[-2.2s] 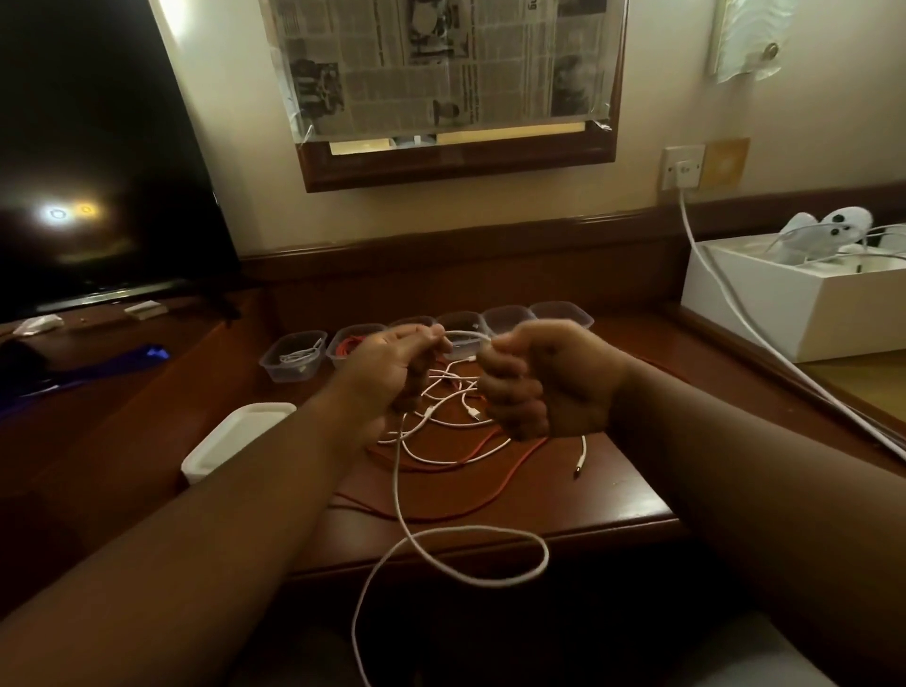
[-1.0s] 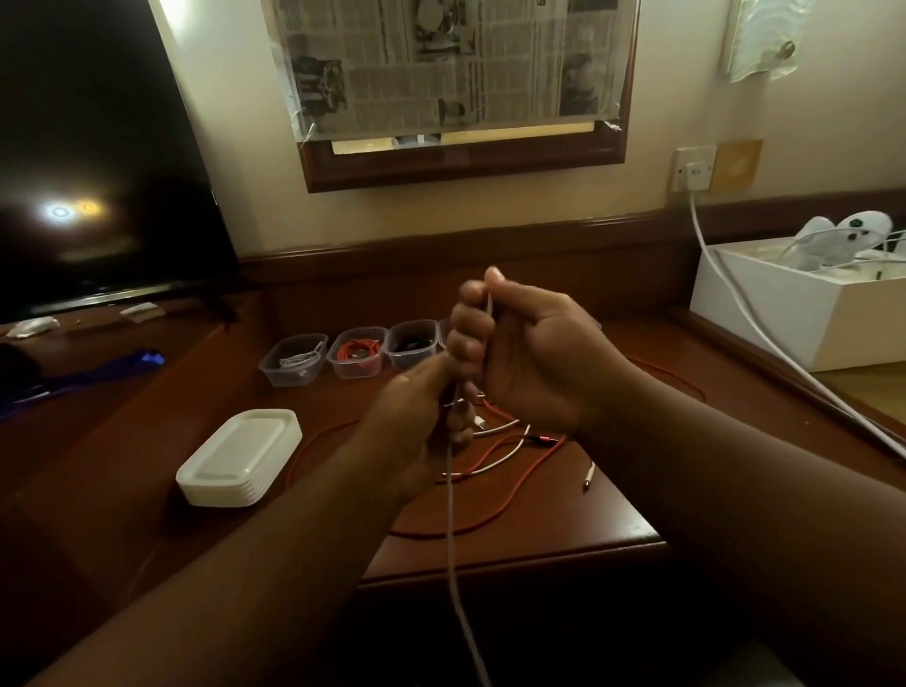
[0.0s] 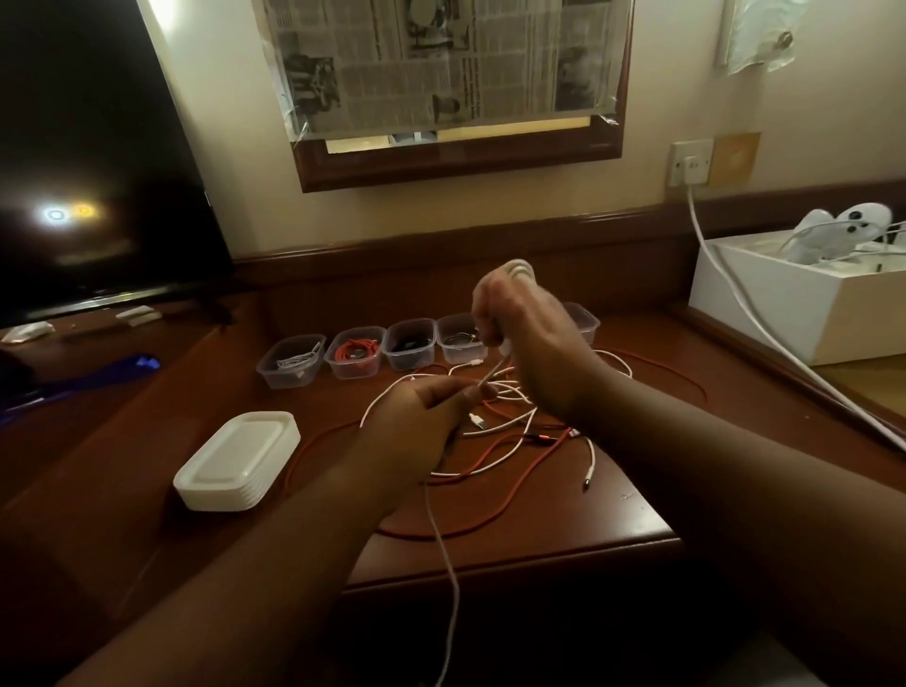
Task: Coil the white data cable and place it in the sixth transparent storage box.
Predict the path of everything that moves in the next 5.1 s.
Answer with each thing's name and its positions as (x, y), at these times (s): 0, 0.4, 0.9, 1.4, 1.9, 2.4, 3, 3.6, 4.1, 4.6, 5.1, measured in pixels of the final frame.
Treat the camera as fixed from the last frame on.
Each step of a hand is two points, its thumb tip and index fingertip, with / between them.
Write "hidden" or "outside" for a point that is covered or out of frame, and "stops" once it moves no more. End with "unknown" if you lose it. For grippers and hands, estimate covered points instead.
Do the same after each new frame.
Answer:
white data cable: (515, 283) (480, 362) (502, 287) (465, 390) (455, 382) (453, 381) (465, 365) (470, 381) (481, 347) (470, 358) (491, 347)
left hand: (478, 387)/(499, 391) (458, 352)/(456, 358) (481, 377)/(497, 384) (487, 408)/(488, 355) (482, 366)/(452, 395) (451, 324)/(458, 358) (463, 325)/(470, 353) (466, 332)/(468, 362) (459, 344)/(475, 337) (477, 354)/(476, 343) (457, 356)/(464, 353)
right hand: (486, 264)/(480, 319) (474, 288)/(481, 386) (451, 307)/(451, 322) (446, 328)/(465, 432) (472, 328)/(453, 393) (468, 364)/(431, 363) (462, 364)/(452, 356) (473, 350)/(466, 369) (497, 323)/(486, 344) (481, 340)/(487, 355) (501, 333)/(503, 346)

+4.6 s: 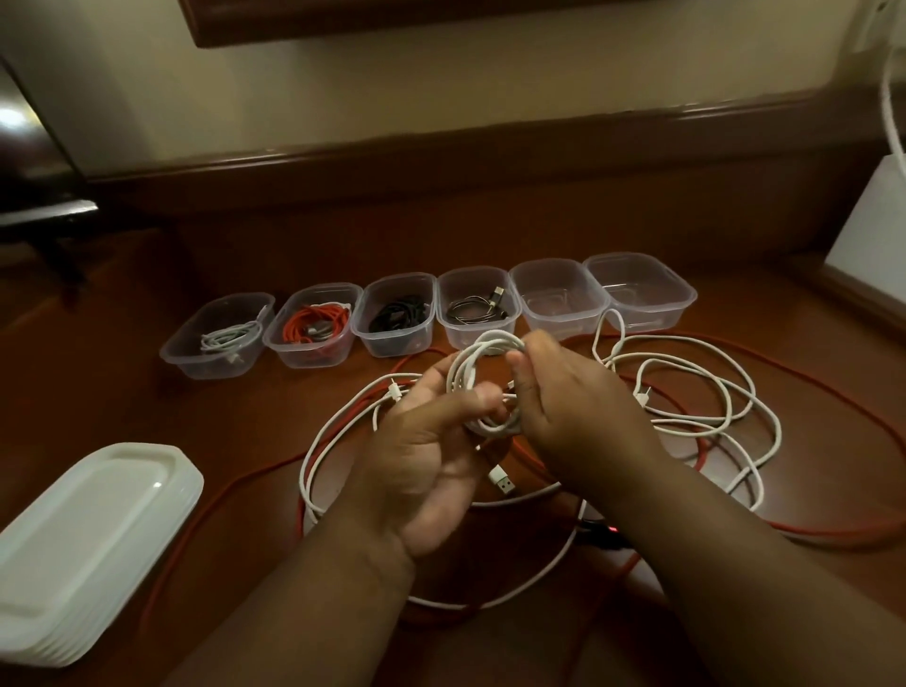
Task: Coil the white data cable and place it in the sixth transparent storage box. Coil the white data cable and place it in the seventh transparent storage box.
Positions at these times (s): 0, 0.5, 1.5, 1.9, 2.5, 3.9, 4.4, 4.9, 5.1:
white data cable: (488, 380) (528, 355) (514, 367) (488, 376) (488, 368) (480, 316) stops
long off-white data cable: hidden hidden hidden hidden hidden (552, 421) (509, 459) (518, 431) (496, 344)
left hand: (505, 395)/(502, 355) (463, 378)/(477, 377) (502, 390)/(512, 375) (469, 382)/(485, 372) (472, 368)/(451, 310) (475, 363)/(473, 322) (437, 515)/(448, 492) (451, 438)/(487, 398) (407, 438)/(432, 416)
right hand: (512, 354)/(521, 376) (550, 334)/(551, 356) (535, 346)/(523, 371) (517, 346)/(495, 380) (516, 362)/(500, 385) (507, 286)/(495, 279) (523, 516)/(511, 503) (531, 459)/(521, 415) (585, 336)/(585, 348)

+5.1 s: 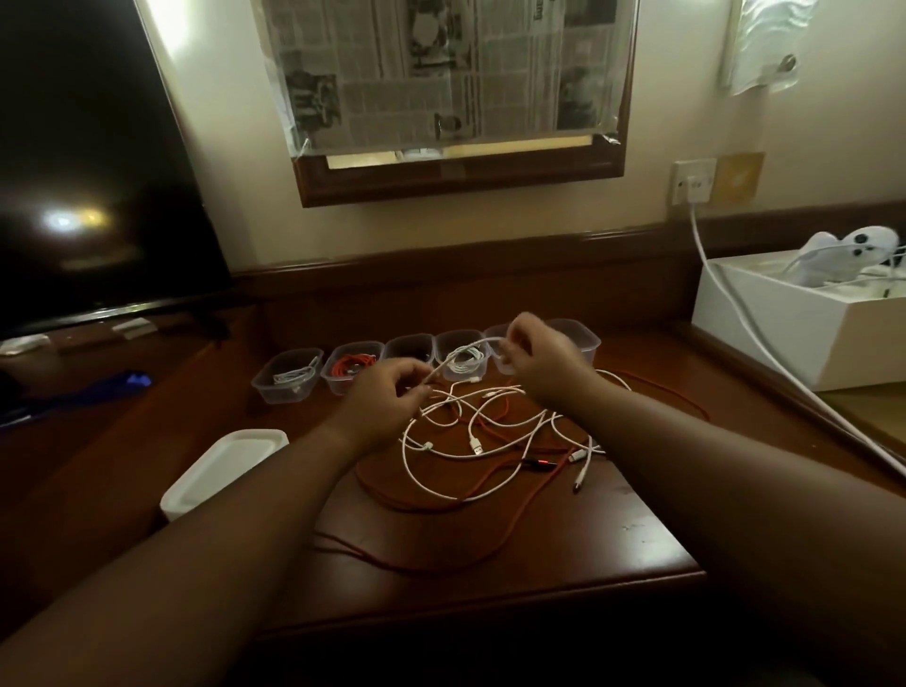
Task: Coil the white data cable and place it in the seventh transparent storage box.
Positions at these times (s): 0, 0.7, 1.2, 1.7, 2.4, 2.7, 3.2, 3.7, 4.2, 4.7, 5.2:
long off-white data cable: (467, 348) (488, 255) (539, 283) (549, 255) (444, 301) (536, 256) (588, 251) (552, 275) (537, 307) (507, 313) (563, 310)
left hand: (429, 385)/(440, 377) (448, 229)/(446, 233) (450, 319)/(465, 315) (447, 358)/(449, 358) (415, 278)/(401, 287) (481, 327)/(479, 328) (521, 361)/(518, 369) (483, 337)/(478, 360) (416, 226)/(445, 260) (410, 267)/(463, 312) (429, 392)/(430, 428)
right hand: (502, 340)/(502, 344) (435, 359)/(443, 335) (483, 290)/(461, 310) (515, 247)/(496, 277) (454, 337)/(459, 338) (513, 246)/(493, 277) (538, 268)/(561, 267) (536, 292)/(540, 309) (508, 319)/(496, 337) (466, 302)/(469, 316) (535, 308)/(522, 318)

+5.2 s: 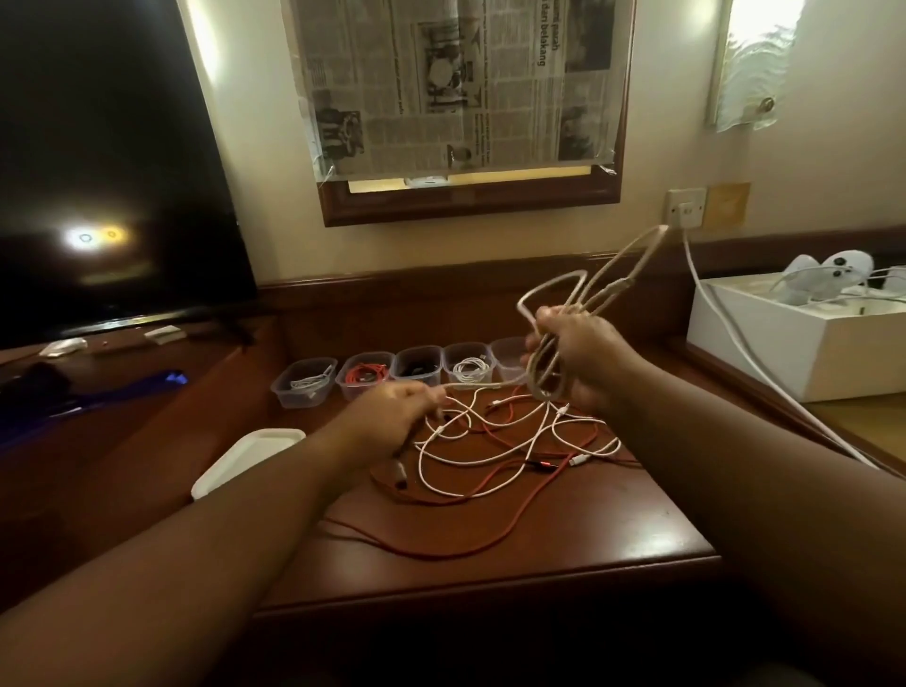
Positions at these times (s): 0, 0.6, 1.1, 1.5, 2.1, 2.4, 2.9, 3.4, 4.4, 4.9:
long off-white data cable: (562, 319) (512, 545) (492, 475) (462, 437) (473, 421) (471, 372) (459, 389) (490, 329) (465, 358) (491, 334)
left hand: (444, 388)/(444, 419) (474, 439)/(470, 442) (432, 311)/(452, 302) (401, 328)/(426, 312) (452, 345)/(464, 381) (471, 384)/(483, 417) (455, 362)/(446, 372) (470, 400)/(488, 407) (451, 351)/(456, 365) (455, 371)/(460, 372)
right hand: (538, 317)/(526, 325) (519, 506)/(468, 527) (490, 481)/(441, 473) (414, 396)/(430, 385) (441, 351)/(452, 387) (486, 291)/(450, 291) (444, 344)/(461, 421) (439, 357)/(465, 373) (501, 286)/(464, 370) (434, 347)/(480, 388)

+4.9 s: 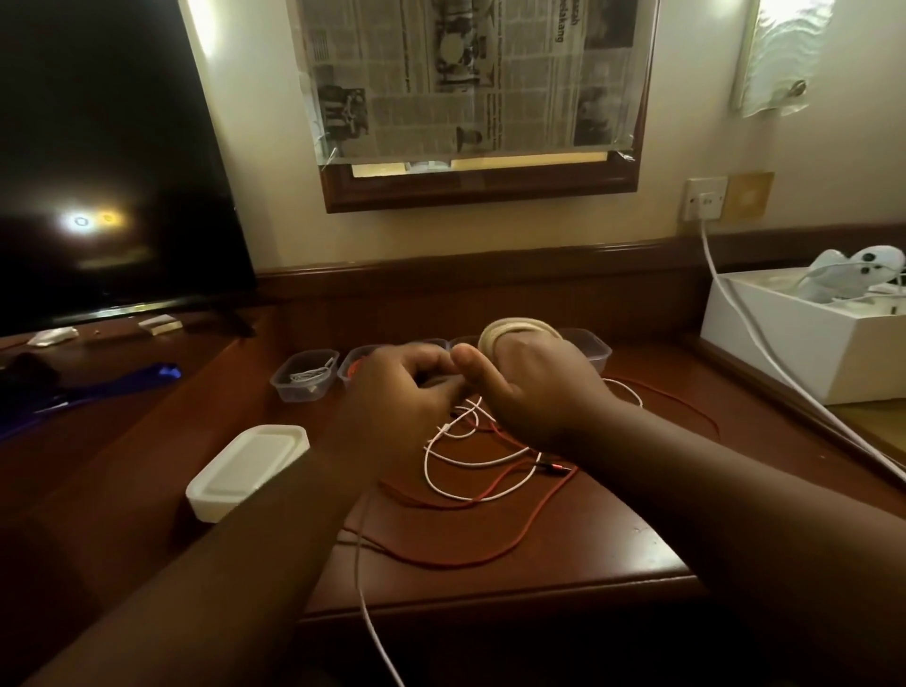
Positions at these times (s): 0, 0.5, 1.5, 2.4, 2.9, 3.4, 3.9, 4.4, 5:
long off-white data cable: (512, 333) (526, 293) (510, 340) (544, 327) (510, 408) (494, 411) (489, 366) (494, 381) (507, 369)
left hand: (471, 372)/(476, 373) (494, 375)/(503, 373) (483, 386)/(483, 378) (508, 388)/(530, 403) (477, 368)/(528, 397) (477, 375)/(494, 394) (477, 339)/(482, 344) (477, 359)/(485, 357) (488, 370)/(502, 368)
right hand: (450, 347)/(499, 392) (546, 238)/(490, 307) (472, 326)/(484, 403) (573, 249)/(536, 330) (486, 337)/(531, 393) (479, 357)/(491, 413) (476, 320)/(464, 356) (501, 344)/(489, 370) (528, 335)/(515, 366)

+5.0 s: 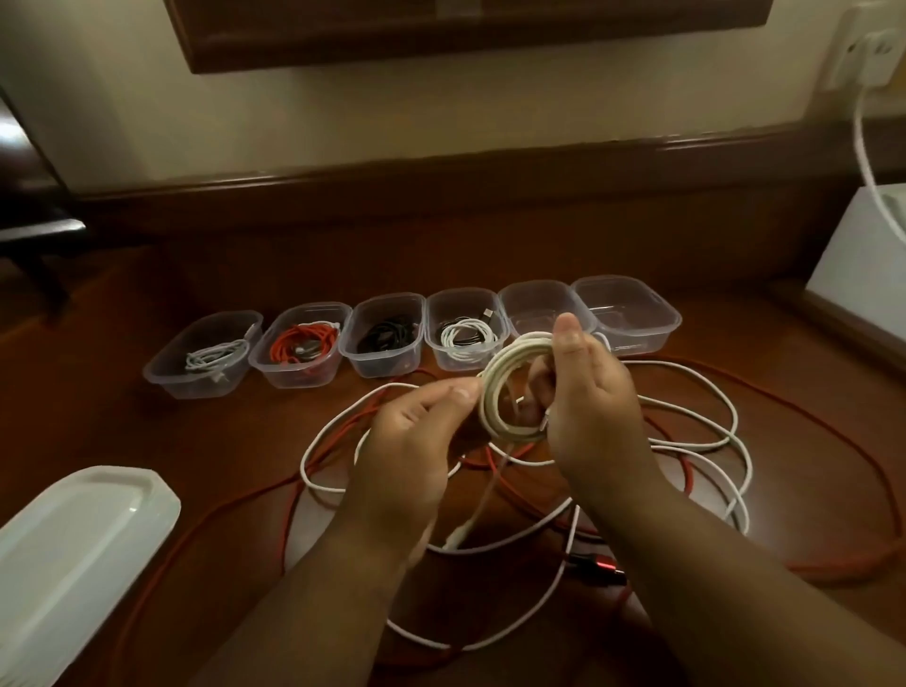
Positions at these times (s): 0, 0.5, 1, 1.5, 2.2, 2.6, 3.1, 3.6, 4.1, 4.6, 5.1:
long off-white data cable: (518, 387) (495, 400) (531, 372) (513, 369) (476, 386) (466, 400) (518, 347) (495, 344) (472, 352) (460, 360) (456, 370)
left hand: (479, 389)/(508, 385) (508, 427)/(490, 379) (452, 379)/(470, 405) (482, 397)/(501, 375) (457, 392)/(482, 370) (475, 440)/(484, 372) (467, 399)/(469, 390) (469, 388)/(507, 405) (431, 378)/(457, 370) (458, 388)/(466, 374) (458, 398)/(450, 369)
right hand: (562, 318)/(534, 379) (518, 340)/(518, 385) (565, 312)/(551, 365) (570, 329)/(521, 359) (507, 355)/(489, 389) (494, 359)/(486, 398) (555, 323)/(537, 356) (528, 337)/(508, 364) (479, 377)/(452, 381) (471, 393)/(449, 394) (473, 387)/(475, 377)

